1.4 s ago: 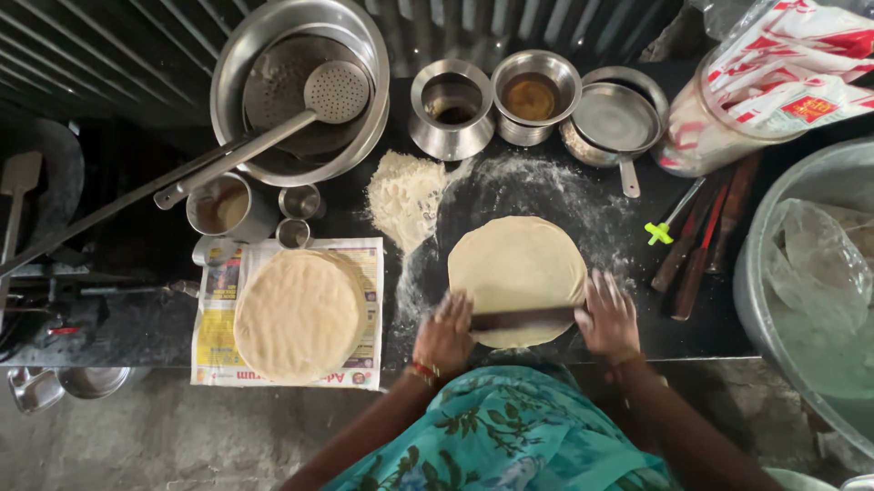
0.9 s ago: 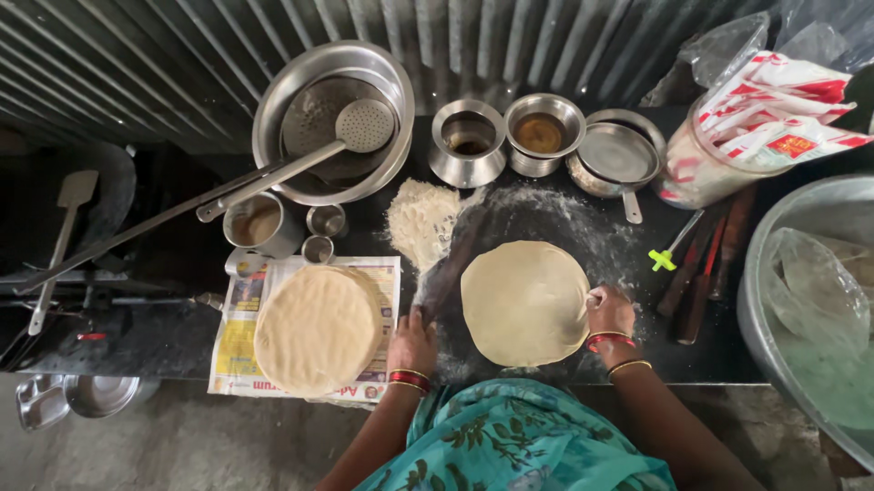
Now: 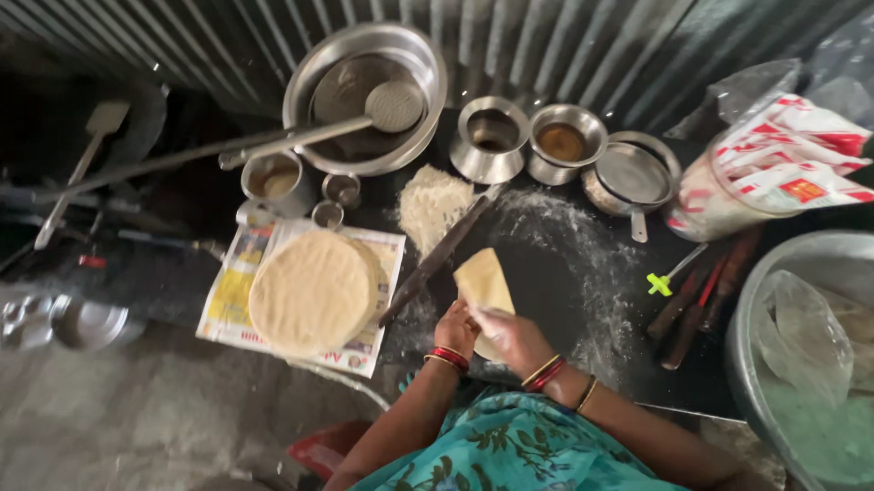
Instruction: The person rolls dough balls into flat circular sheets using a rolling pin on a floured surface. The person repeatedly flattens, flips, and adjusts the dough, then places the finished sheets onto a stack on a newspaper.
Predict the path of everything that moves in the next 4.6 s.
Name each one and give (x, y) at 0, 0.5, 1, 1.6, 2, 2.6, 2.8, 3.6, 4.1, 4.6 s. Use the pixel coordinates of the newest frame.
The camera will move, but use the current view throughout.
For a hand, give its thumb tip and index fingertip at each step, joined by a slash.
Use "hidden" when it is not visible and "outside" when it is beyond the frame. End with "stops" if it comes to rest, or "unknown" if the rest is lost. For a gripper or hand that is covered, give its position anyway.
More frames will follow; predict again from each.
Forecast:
dark wooden rolling pin: (440, 255) (440, 255) (440, 255) (440, 255) (440, 255) (435, 256) (445, 256) (438, 271) (442, 270) (423, 271)
flat round dough sheet: (485, 293) (454, 362) (501, 317) (354, 248) (317, 292) stops
left hand: (464, 297)/(472, 282) (463, 322)/(452, 290) (448, 360)/(430, 332) (333, 410)/(321, 396) (330, 415)/(319, 401) (426, 333)/(416, 304) (429, 315)/(424, 286) (427, 338)/(411, 319) (421, 338)/(405, 320) (410, 323)/(385, 311)
right hand: (493, 331)/(475, 311) (492, 322)/(475, 312) (488, 291)/(458, 287) (368, 251)/(356, 224) (328, 328)/(307, 296) (424, 225)/(416, 216) (433, 210)/(423, 207) (491, 254)/(499, 224) (513, 292)/(517, 266) (762, 319)/(761, 309)

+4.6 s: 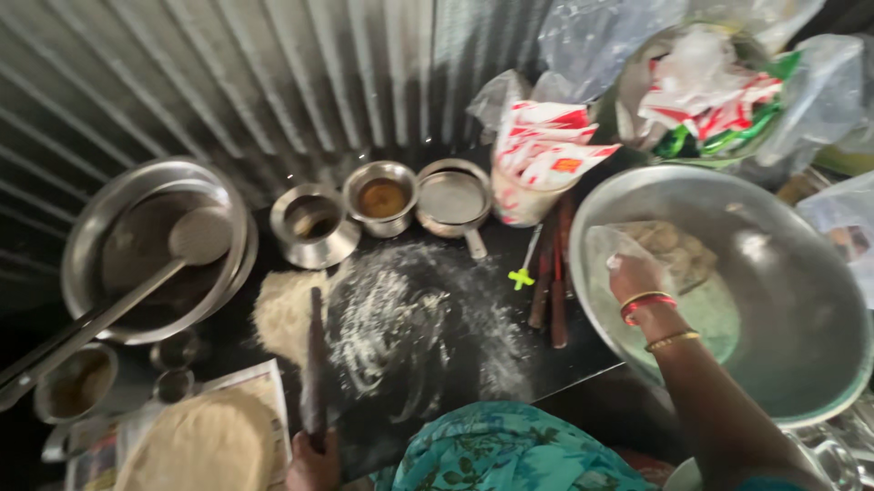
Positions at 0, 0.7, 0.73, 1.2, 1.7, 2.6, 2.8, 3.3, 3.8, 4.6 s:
dark wooden rolling pin: (317, 371) (302, 372) (301, 373) (297, 373) (298, 373) (302, 365) (289, 370) (305, 366) (306, 360) (306, 358)
clear plastic sheet: (635, 266) (659, 274) (655, 276) (639, 280) stops
small dough ball: hidden hidden hidden hidden (667, 235) (401, 296) (318, 286) (330, 301) (335, 288) (344, 300)
left hand: (335, 423)/(305, 425) (315, 418)/(294, 441) (315, 419)/(294, 442) (314, 426)/(291, 443) (314, 428)/(286, 440) (332, 420)/(313, 428) (332, 422)/(322, 426) (349, 421)/(335, 423) (349, 412)/(339, 417) (349, 410)/(341, 418)
right hand: (607, 258)/(603, 250) (626, 285)/(628, 276) (621, 288)/(621, 281) (615, 301)/(609, 291) (659, 256)/(655, 245) (405, 298)/(387, 284) (324, 299)/(308, 290) (327, 340)/(315, 299) (328, 301)/(320, 285) (336, 299)/(336, 285)

